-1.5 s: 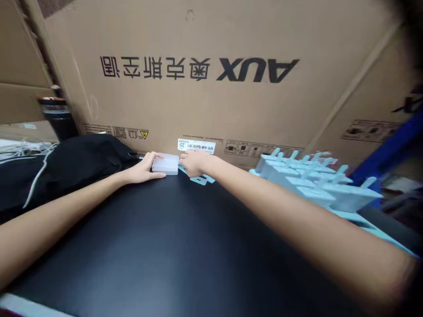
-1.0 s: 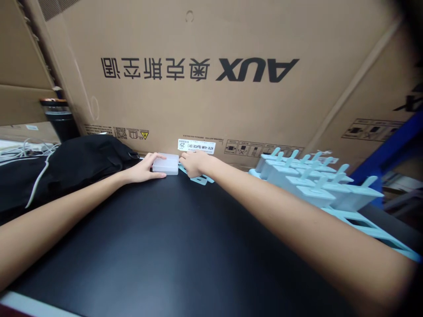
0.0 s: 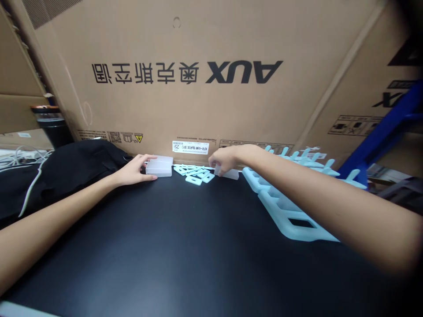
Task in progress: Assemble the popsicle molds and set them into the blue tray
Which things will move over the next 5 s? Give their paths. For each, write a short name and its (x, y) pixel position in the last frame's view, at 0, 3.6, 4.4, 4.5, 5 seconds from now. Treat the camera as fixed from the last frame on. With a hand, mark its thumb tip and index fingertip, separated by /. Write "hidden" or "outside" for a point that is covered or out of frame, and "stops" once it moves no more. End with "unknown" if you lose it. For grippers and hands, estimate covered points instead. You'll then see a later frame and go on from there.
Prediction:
left hand: (157, 178)/(157, 159) (203, 188)/(202, 174) (155, 175)/(161, 164) (156, 176)/(161, 164) (160, 174)/(158, 158)
right hand: (222, 176)/(213, 168) (320, 217)/(327, 223) (231, 183)/(232, 180) (230, 182)/(232, 180) (198, 169)/(198, 168)

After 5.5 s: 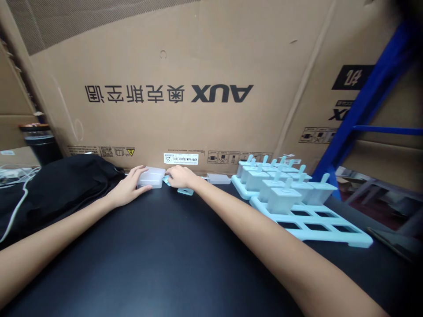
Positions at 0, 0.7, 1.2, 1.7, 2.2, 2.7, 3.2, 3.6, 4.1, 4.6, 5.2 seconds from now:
clear popsicle cup: (282, 203) (282, 203) (282, 203) (282, 203) (282, 203) (282, 203) (282, 203) (282, 203) (282, 203) (283, 203) (299, 190)
blue popsicle stick lid: (286, 191) (286, 191) (286, 191) (286, 191) (286, 191) (286, 191) (286, 191) (286, 191) (286, 191) (286, 191) (313, 181)
left hand: (151, 186)/(148, 169) (151, 187)/(145, 167) (149, 188)/(143, 167) (148, 189)/(144, 170) (148, 189)/(144, 170) (148, 188)/(145, 171) (148, 188)/(144, 171) (142, 182)/(138, 162) (207, 200)/(204, 190) (201, 190)/(199, 186) (198, 191)/(192, 186)
right hand: (170, 180)/(164, 178) (166, 179)/(160, 170) (165, 182)/(158, 168) (166, 184)/(160, 168) (165, 184)/(160, 172) (164, 184)/(166, 182) (167, 183)/(167, 177) (203, 167)/(207, 163) (278, 203)/(308, 200) (269, 205)/(296, 218) (276, 194)/(285, 195)

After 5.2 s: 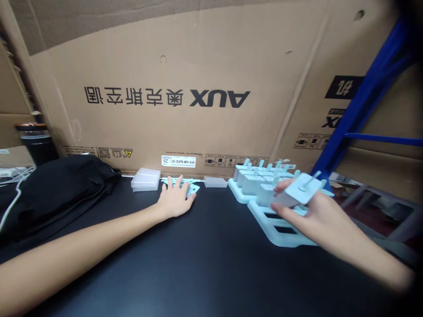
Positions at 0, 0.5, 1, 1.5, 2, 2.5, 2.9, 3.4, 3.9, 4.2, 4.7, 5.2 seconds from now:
clear popsicle cup: (291, 195) (199, 173) (194, 171) (190, 178) (211, 183) (214, 190) stops
blue popsicle stick lid: (304, 187) (193, 170) (189, 169) (184, 183) hidden hidden hidden hidden hidden hidden hidden hidden
left hand: (194, 195)/(188, 189) (187, 202)/(186, 193) (183, 207)/(183, 202) (183, 207)/(183, 203) (183, 208)/(186, 198) stops
right hand: (269, 199)/(278, 200) (191, 181)/(198, 169) (189, 181)/(195, 168) (185, 185)/(192, 173) (211, 193)/(212, 180) (220, 199)/(212, 188) (217, 197)/(213, 188) (221, 194)/(213, 187) stops

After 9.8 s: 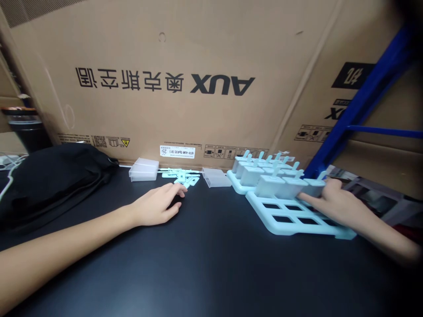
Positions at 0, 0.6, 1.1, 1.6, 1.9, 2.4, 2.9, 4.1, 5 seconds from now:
clear popsicle cup: hidden hidden (235, 151) (198, 158) (188, 163) (200, 161) (210, 167) (211, 169) (215, 171)
blue popsicle stick lid: hidden hidden (228, 145) (194, 157) (184, 165) hidden hidden hidden hidden
left hand: (179, 204)/(185, 197) (179, 204)/(185, 198) (179, 200)/(179, 192) (179, 196)/(175, 189) stops

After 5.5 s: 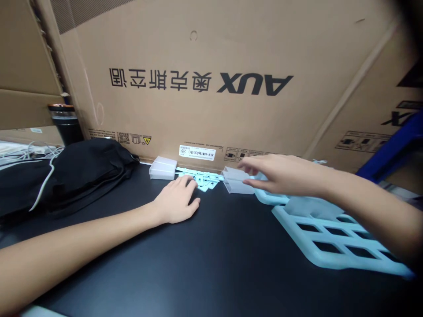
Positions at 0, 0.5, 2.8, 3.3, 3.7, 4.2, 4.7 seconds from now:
popsicle mold with blue lid: (321, 208) (321, 208) hidden (339, 184) (328, 193) (308, 211) (271, 193)
left hand: (200, 200)/(198, 191) (222, 186)/(221, 180) (223, 191)/(224, 188) (226, 192)/(222, 183) (228, 191)/(223, 180) (270, 216)/(247, 206) (213, 177)/(206, 180)
right hand: (248, 185)/(244, 176) (296, 222)/(309, 229) unknown

